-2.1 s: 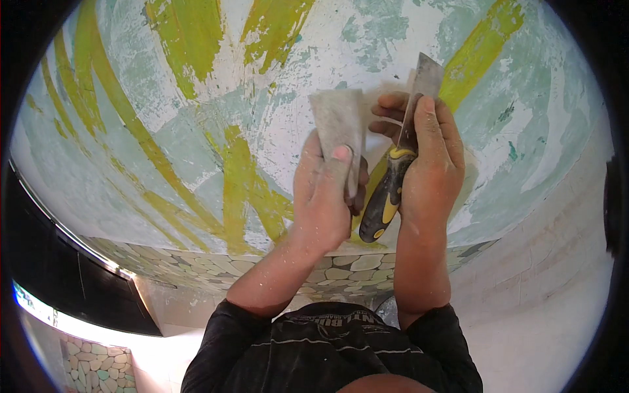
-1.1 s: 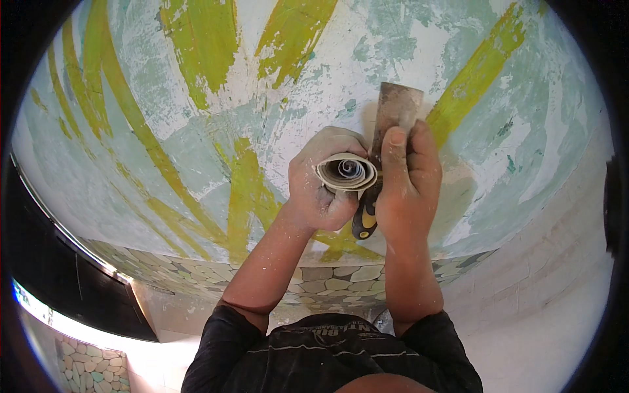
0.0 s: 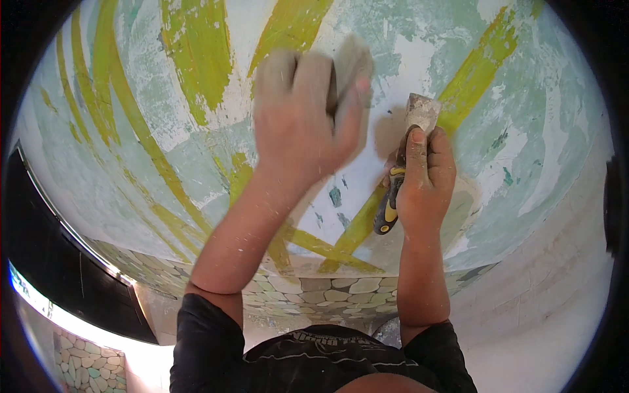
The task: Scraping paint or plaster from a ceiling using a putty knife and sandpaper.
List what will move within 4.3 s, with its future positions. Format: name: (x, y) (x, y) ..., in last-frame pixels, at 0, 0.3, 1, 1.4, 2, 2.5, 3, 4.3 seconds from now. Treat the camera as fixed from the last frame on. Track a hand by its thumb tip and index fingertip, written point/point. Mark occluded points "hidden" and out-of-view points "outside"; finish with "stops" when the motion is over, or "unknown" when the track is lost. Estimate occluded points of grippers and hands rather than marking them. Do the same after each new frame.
putty knife with black and yellow handle: (399, 167) (422, 138) (436, 140) (437, 141) (435, 142) (434, 142) (435, 140) (484, 147)
rolled sheet of sandpaper: (350, 69) (358, 10) (348, 35) outside (368, 35) (371, 52) (387, 61) hidden
left hand: (355, 91)/(334, 74) (367, 21)/(332, 19) (362, 47)/(330, 43) outside (382, 39)/(334, 52) (386, 62)/(342, 78) (407, 72)/(359, 79) outside/(324, 2)
right hand: (414, 131)/(405, 143) (439, 96)/(435, 106) (449, 96)/(439, 103) (450, 98)/(441, 105) (447, 99)/(438, 108) (443, 99)/(436, 109) (446, 96)/(438, 105) (483, 118)/(505, 91)

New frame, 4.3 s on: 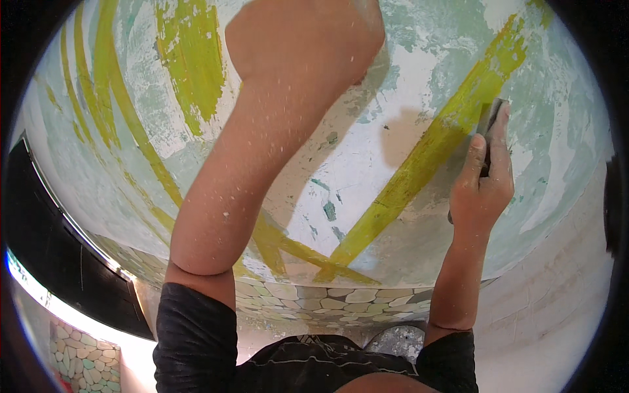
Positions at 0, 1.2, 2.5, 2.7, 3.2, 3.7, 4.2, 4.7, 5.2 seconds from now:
putty knife with black and yellow handle: (484, 166) (482, 165) (485, 166) (484, 167) (486, 167) (484, 166) (484, 168) (393, 174) (384, 162)
rolled sheet of sandpaper: hidden (387, 36) (413, 59) (417, 62) (405, 73) (401, 90) (383, 73) (347, 176) (344, 178)
left hand: outside/(318, 9) (386, 46)/(364, 49) outside (412, 72)/(379, 74) (402, 80)/(363, 82) (416, 105)/(377, 95) (393, 94)/(352, 85) (357, 180)/(353, 169) (353, 187)/(358, 168)
right hand: (484, 135)/(510, 107) (467, 138)/(487, 103) (469, 137)/(490, 103) (467, 138)/(488, 104) (467, 136)/(488, 103) (469, 135)/(489, 103) (468, 135)/(487, 104) (384, 145)/(403, 97) (372, 123)/(390, 85)

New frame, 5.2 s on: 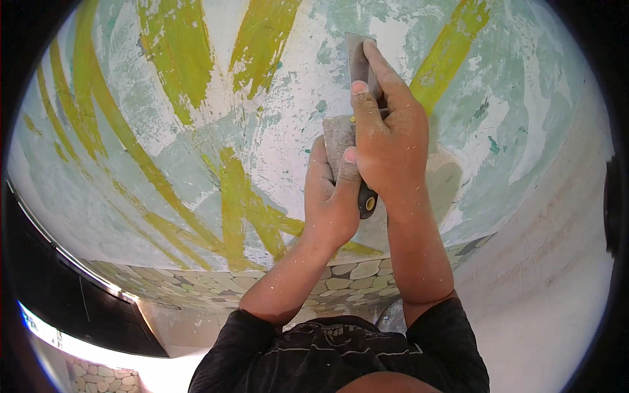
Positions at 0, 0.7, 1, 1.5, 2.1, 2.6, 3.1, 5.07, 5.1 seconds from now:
putty knife with black and yellow handle: (374, 123) (388, 107) (387, 107) (381, 116) (390, 112) (393, 109) (397, 115) (395, 114) (395, 110)
rolled sheet of sandpaper: (338, 143) (356, 131) (358, 130) (360, 134) (368, 133) (371, 130) (376, 136) (375, 133) (375, 129)
left hand: (349, 149)/(349, 135) (371, 135)/(369, 113) (376, 132)/(376, 114) (365, 137)/(367, 115) (389, 133)/(391, 122) (392, 127)/(393, 111) (398, 133)/(382, 101) (398, 110)/(405, 113) (397, 109)/(404, 110)
right hand: (358, 88)/(370, 54) (366, 60)/(381, 22) (368, 63)/(377, 24) (389, 69)/(388, 66) (395, 58)/(379, 71) (396, 54)/(381, 71) (396, 55)/(383, 80) (390, 45)/(380, 68) (389, 48)/(381, 72)

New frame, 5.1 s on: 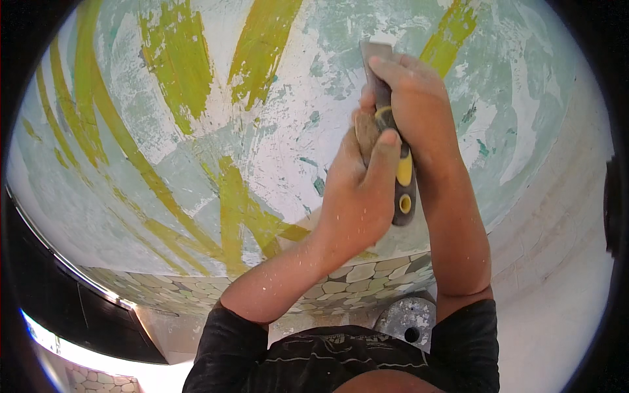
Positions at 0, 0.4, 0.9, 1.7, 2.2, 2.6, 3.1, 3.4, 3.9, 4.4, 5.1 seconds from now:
putty knife with black and yellow handle: (385, 118) (390, 97) (394, 117) (374, 163) (372, 167) (369, 162) (372, 151) (374, 153) (377, 152) (378, 170) (376, 146)
rolled sheet of sandpaper: (367, 137) (370, 115) (375, 136) (356, 180) (355, 184) (353, 180) (354, 169) (358, 173) (364, 171) (367, 188) (364, 167)
left hand: (386, 117)/(394, 118) (394, 117)/(397, 124) (398, 132)/(402, 131) (376, 185)/(364, 152) (375, 188)/(360, 156) (372, 175)/(361, 145) (376, 167)/(375, 147) (381, 171)/(377, 146) (382, 173)/(377, 145) (384, 185)/(375, 154) (384, 167)/(379, 142)
right hand: (379, 59)/(372, 82) (388, 43)/(374, 70) (390, 61)/(379, 83) (372, 105)/(364, 114) (370, 109)/(354, 120) (371, 99)/(356, 121) (367, 92)/(353, 110) (366, 98)/(354, 117) (364, 94)/(359, 121) (362, 108)/(358, 129) (362, 87)/(358, 109)

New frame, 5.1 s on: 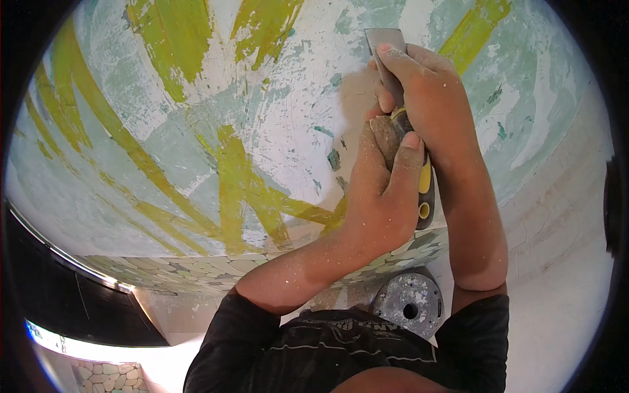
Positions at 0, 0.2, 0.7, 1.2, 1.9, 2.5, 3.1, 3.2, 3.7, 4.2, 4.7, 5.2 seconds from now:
putty knife with black and yellow handle: (401, 119) (405, 124) (402, 133) (399, 124) (406, 125) (403, 110) (404, 100) (405, 100) (414, 101) (403, 90) (407, 128) (370, 150)
rolled sheet of sandpaper: (385, 140) (390, 143) (390, 152) (389, 142) (396, 146) (389, 129) (391, 120) (392, 120) (403, 122) (393, 111) (403, 143) (351, 168)
left hand: (410, 143)/(401, 114) (413, 144)/(402, 110) (414, 153)/(399, 121) (411, 147)/(393, 107) (420, 144)/(409, 110) (419, 137)/(406, 99) (417, 119)/(405, 79) (419, 121)/(406, 80) (434, 124)/(415, 73) (421, 114)/(407, 73) (423, 144)/(398, 99) (365, 171)/(363, 140)
right hand: (389, 51)/(381, 76) (388, 53)/(383, 80) (384, 67)/(384, 101) (376, 55)/(377, 89) (384, 50)/(385, 87) (373, 38)/(378, 72) (379, 27)/(381, 68) (381, 26)/(383, 67) (378, 19)/(388, 67) (359, 16)/(377, 50) (364, 42)/(380, 73) (369, 100)/(355, 92)

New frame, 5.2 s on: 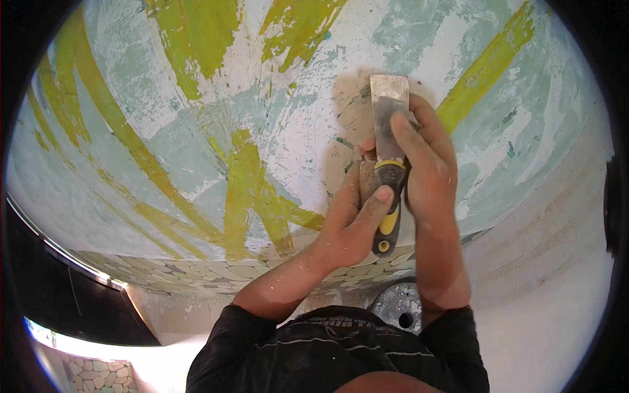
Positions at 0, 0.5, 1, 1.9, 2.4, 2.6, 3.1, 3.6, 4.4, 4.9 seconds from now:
putty knife with black and yellow handle: (390, 166) (377, 183) (365, 186) (375, 181) (383, 183) (385, 172) (395, 149) (385, 180) (382, 153) (368, 157)
rolled sheet of sandpaper: (369, 183) (332, 203) (335, 189) (352, 187) (361, 184) (363, 175) (371, 149) (363, 183) (361, 159) (350, 165)
left hand: (384, 187)/(380, 154) (332, 203)/(331, 189) (340, 202)/(323, 172) (370, 191)/(357, 157) (378, 196)/(376, 162) (381, 186)/(381, 149) (387, 162)/(390, 128) (383, 184)/(376, 141) (378, 171)/(369, 130) (369, 172)/(373, 133)
right hand: (395, 116)/(378, 107) (372, 167)/(389, 124) (358, 156)/(377, 119) (376, 129)/(364, 118) (384, 120)/(363, 113) (388, 110)/(367, 103) (397, 86)/(374, 80) (379, 112)/(361, 109) (372, 80)/(350, 81) (357, 83)/(337, 85)

